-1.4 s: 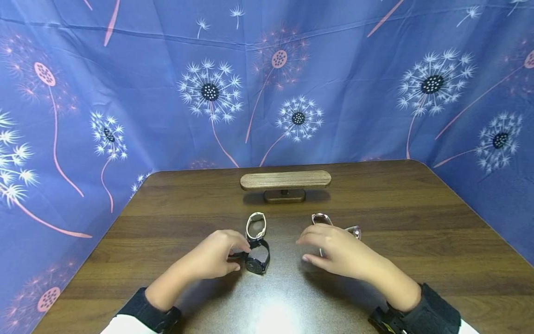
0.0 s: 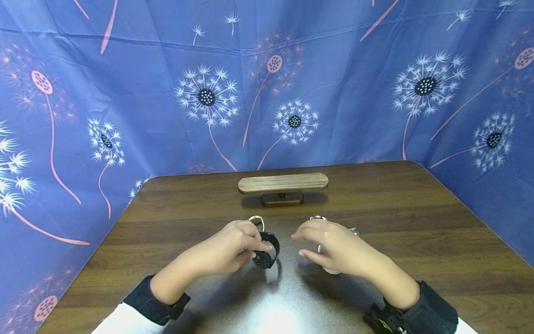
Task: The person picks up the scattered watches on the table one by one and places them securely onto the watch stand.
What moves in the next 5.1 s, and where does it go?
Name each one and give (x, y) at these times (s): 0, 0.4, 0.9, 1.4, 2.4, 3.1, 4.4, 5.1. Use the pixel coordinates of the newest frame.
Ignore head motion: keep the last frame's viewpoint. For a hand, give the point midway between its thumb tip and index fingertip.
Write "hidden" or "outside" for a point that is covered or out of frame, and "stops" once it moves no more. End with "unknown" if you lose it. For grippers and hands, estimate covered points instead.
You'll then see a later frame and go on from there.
black watch with dark dial: (266, 252) (272, 252) (273, 248) (273, 236) (281, 211) (280, 209) (234, 195) (225, 188)
left hand: (265, 253) (273, 251) (275, 242) (273, 226) (283, 217) (285, 211) (239, 196) (229, 189)
right hand: (301, 248) (293, 245) (288, 254) (289, 241) (298, 219) (294, 219) (326, 190) (334, 175)

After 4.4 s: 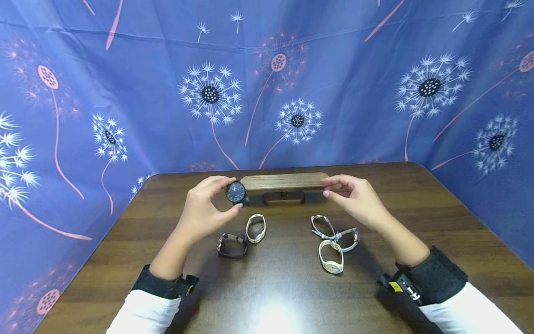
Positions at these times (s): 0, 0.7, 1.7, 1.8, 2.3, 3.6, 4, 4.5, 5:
black watch with dark dial: (237, 193) (227, 186) (243, 183) (244, 183) (254, 182) (276, 182) stops
left hand: (242, 194) (231, 187) (247, 183) (249, 183) (259, 182) (281, 182) stops
right hand: (329, 189) (336, 175) (324, 181) stops

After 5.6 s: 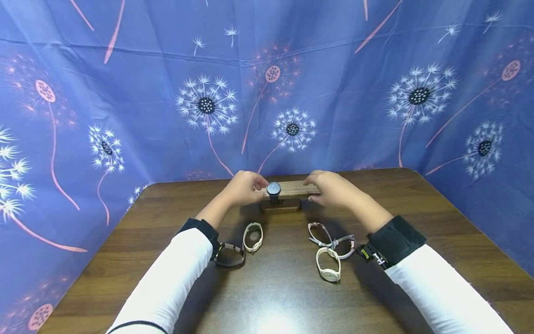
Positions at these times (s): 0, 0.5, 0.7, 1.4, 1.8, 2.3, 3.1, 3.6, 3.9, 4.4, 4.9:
cream watch with large round dial: (329, 265) (329, 265) (329, 265) (328, 269) (331, 273) (312, 255) (301, 246) (292, 224) (286, 214) stops
left hand: (270, 190) (269, 226) (271, 237) (272, 243) (273, 244) (280, 239) (299, 253) (290, 232) stops
right hand: (312, 192) (318, 219) (323, 239) (336, 273) (338, 276) (318, 254) (305, 242) (309, 214) (295, 223) stops

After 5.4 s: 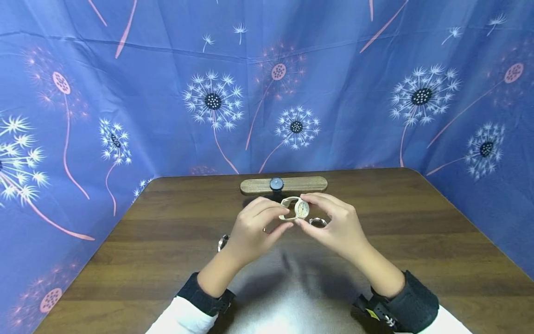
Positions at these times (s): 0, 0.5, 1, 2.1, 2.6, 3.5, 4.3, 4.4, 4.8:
cream watch with large round dial: (296, 208) (325, 202) (342, 190) (326, 184) (321, 184) stops
left hand: (294, 220) (253, 205) (249, 181) (259, 189) stops
right hand: (305, 209) (336, 201) (350, 187) (331, 182) (325, 183) (324, 183) stops

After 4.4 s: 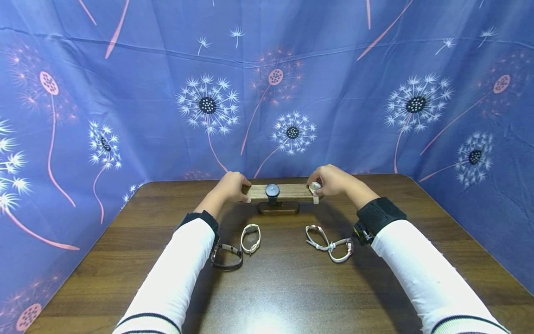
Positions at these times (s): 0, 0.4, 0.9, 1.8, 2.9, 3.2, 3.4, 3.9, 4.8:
cream watch with large round dial: (315, 190) (315, 190) (309, 191) (290, 191) stops
left hand: (255, 193) (255, 193) (255, 193) (255, 193) (255, 193) (255, 193) (255, 194) (252, 192) (233, 230)
right hand: (318, 190) (318, 190) (310, 192) (293, 192) (290, 193) (289, 194) (288, 194) (304, 188) (315, 237)

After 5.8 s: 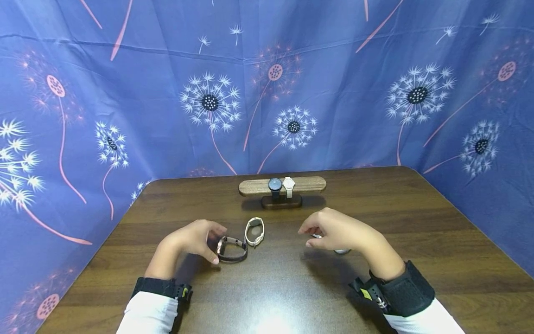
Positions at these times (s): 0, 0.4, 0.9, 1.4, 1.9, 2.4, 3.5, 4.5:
brown-strap watch with white dial: (232, 250) (232, 249) (236, 244) (240, 235) (239, 214) (252, 201) (277, 188) (279, 183)
left hand: (226, 249) (226, 252) (230, 247) (235, 238) (239, 217) (256, 204) (284, 189) (282, 186)
right hand: (310, 241) (307, 246) (306, 249) (307, 248) (304, 239) (289, 217) (289, 194) (296, 188)

